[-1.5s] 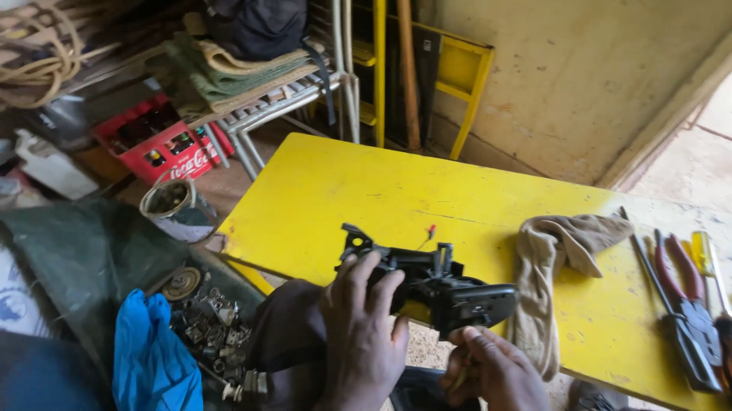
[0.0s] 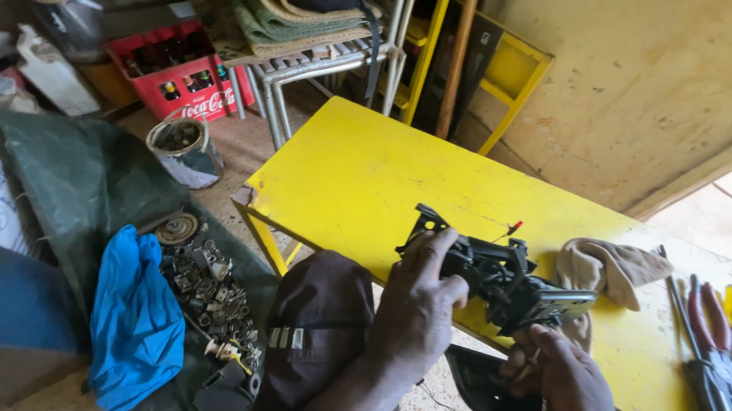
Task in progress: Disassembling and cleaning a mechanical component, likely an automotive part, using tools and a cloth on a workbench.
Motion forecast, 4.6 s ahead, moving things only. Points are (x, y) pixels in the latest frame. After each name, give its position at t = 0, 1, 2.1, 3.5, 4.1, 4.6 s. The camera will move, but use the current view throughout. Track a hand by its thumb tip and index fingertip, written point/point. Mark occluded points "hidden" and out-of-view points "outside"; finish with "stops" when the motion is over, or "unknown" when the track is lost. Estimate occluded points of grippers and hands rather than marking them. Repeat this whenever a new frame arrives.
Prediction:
black car side mirror assembly: (494, 277) (496, 279) (518, 284) (570, 273) (563, 272) (614, 289)
left hand: (454, 291)/(450, 304) (431, 262)/(419, 236) (530, 260)/(498, 203) (560, 281)/(582, 191) (555, 279)/(578, 202) (626, 308)/(651, 242)
right hand: (535, 330)/(520, 338) (538, 336)/(542, 362) (545, 337)/(559, 335) (731, 281)/(719, 301) outside (626, 285)/(623, 273)

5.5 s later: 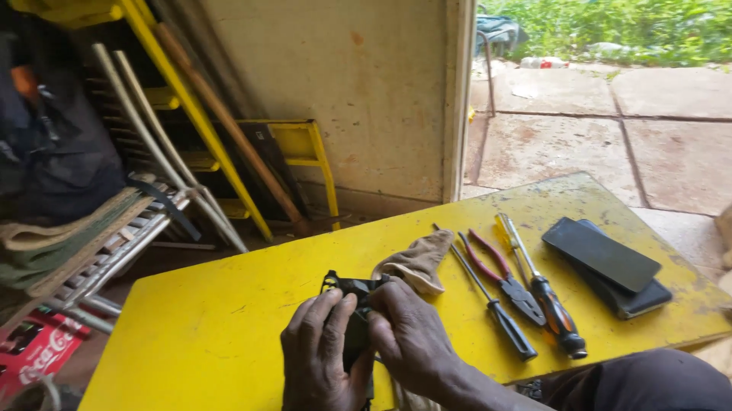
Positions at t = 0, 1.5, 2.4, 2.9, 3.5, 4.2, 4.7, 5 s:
black car side mirror assembly: (357, 342) (337, 351) (316, 357) (319, 358) (350, 369) (348, 374) (353, 383) (350, 386)
left hand: (378, 343)/(349, 299) (351, 343)/(320, 292) (306, 332)/(281, 286) (304, 335)/(293, 297) (340, 334)/(340, 309) (320, 389)/(336, 365) outside/(352, 398) outside/(343, 408)
right hand: (373, 315)/(378, 317) (379, 312)/(372, 311) (353, 373)/(318, 349) (357, 375)/(331, 369) (400, 285)/(377, 272) (397, 317)/(397, 323) (405, 353)/(406, 343) (406, 353)/(408, 342)

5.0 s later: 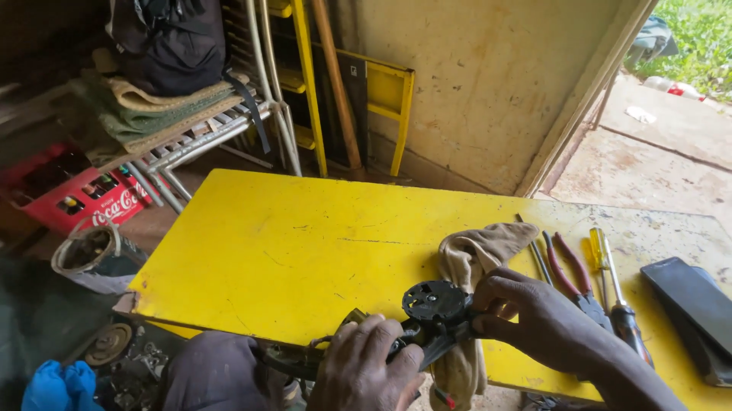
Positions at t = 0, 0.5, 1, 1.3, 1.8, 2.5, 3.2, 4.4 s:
black car side mirror assembly: (414, 333) (403, 295) (388, 301) (391, 265) (390, 270) (388, 271) (385, 270) (400, 263)
black-handled long screwdriver: (544, 274) (544, 274) (544, 274) (544, 274) (544, 274) (601, 314) (643, 304) (731, 271)
left hand: (421, 363)/(413, 351) (410, 337)/(396, 308) (377, 333)/(373, 274) (358, 303)/(400, 248) (407, 282)/(390, 273) (392, 291)/(376, 293) (403, 294)/(387, 299) (422, 279)/(407, 283)
right hand: (474, 326)/(479, 317) (461, 278)/(459, 266) (446, 295)/(444, 273) (459, 283)/(461, 249) (449, 280)/(449, 267) (566, 332)/(595, 319) (611, 308)/(617, 302) (689, 252)/outside

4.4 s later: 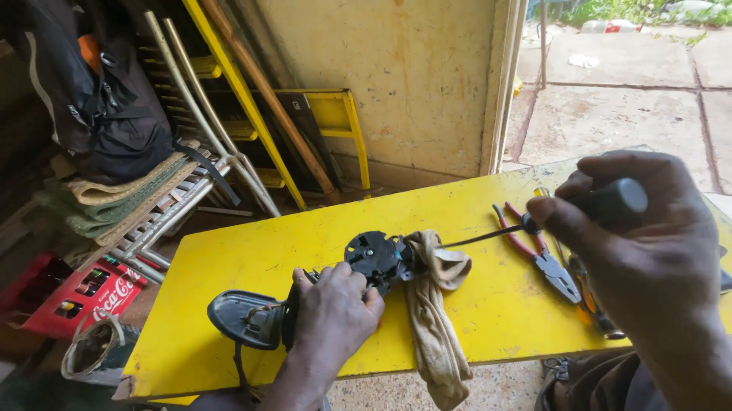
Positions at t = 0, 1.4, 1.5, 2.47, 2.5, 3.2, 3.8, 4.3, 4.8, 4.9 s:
black car side mirror assembly: (349, 280) (359, 272) (359, 274) (364, 270) stops
black-handled long screwdriver: (528, 224) (488, 192) (489, 192) (502, 198) (503, 199) (536, 201) (522, 206) (508, 208) (520, 272) (452, 251)
left hand: (371, 289)/(362, 296) (385, 283)/(373, 293) (385, 283)/(373, 293) (378, 283)/(368, 295) (377, 282)/(367, 295) (376, 284)/(369, 294) (377, 282)/(370, 297) (381, 279)/(370, 292) (383, 276)/(373, 286) (383, 277)/(373, 286)
right hand: (540, 206)/(583, 177) (531, 144)/(525, 164) (530, 140)/(524, 164) (551, 146)/(540, 160) (552, 146)/(542, 161) (598, 151)/(583, 162) (578, 156)/(566, 172) (568, 161)/(544, 178) (473, 230)/(464, 221) (445, 262)/(426, 239)

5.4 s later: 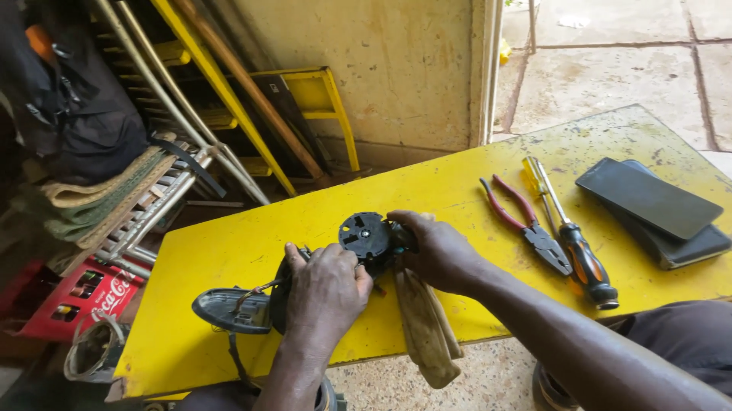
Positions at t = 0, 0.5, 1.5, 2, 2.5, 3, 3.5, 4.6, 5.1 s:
black-handled long screwdriver: (409, 240) (413, 236) (443, 279) (454, 287) (453, 286) (522, 212) (471, 206) (481, 196) (472, 207)
left hand: (361, 267)/(356, 275) (360, 265)/(354, 274) (360, 268)/(354, 276) (359, 269)/(353, 278) (356, 265)/(350, 278) (359, 262)/(347, 271) (354, 260)/(345, 265) (347, 259)/(342, 265) (354, 258)/(346, 269)
right hand: (406, 260)/(390, 216) (400, 255)/(395, 224) (386, 256)/(393, 231) (388, 256)/(398, 237) (391, 253)/(395, 240) (564, 120)/(557, 148) (531, 145)/(538, 147) (504, 150)/(509, 165) (507, 155)/(523, 162)

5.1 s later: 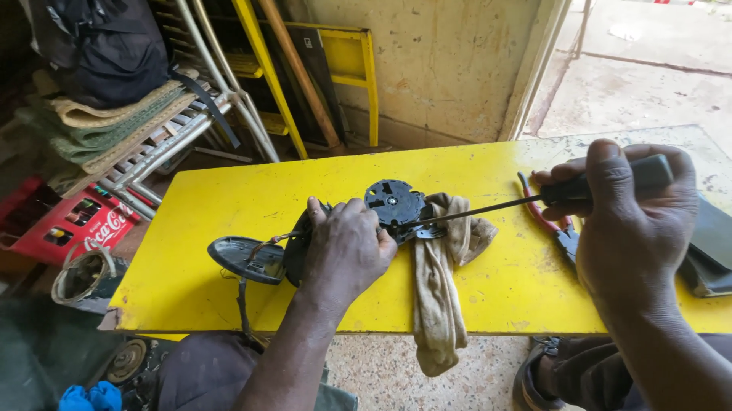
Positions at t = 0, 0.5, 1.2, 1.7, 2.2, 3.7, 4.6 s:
black car side mirror assembly: (368, 224) (367, 224) (382, 220) (378, 225) (373, 236) (352, 240) (356, 241)
black-handled long screwdriver: (542, 196) (541, 190) (559, 192) (596, 203) (568, 193) (550, 204) (546, 202)
left hand: (387, 230)/(375, 241) (384, 227)/(377, 238) (392, 224)/(387, 233) (399, 225)/(390, 234) (392, 221)/(379, 242) (363, 226)/(360, 240) (375, 227)/(364, 236)
right hand: (602, 145)/(617, 155) (592, 141)/(611, 151) (646, 131)/(643, 145) (719, 121)/(683, 142) (630, 130)/(623, 151) (629, 140)/(591, 185) (614, 138)/(583, 181)

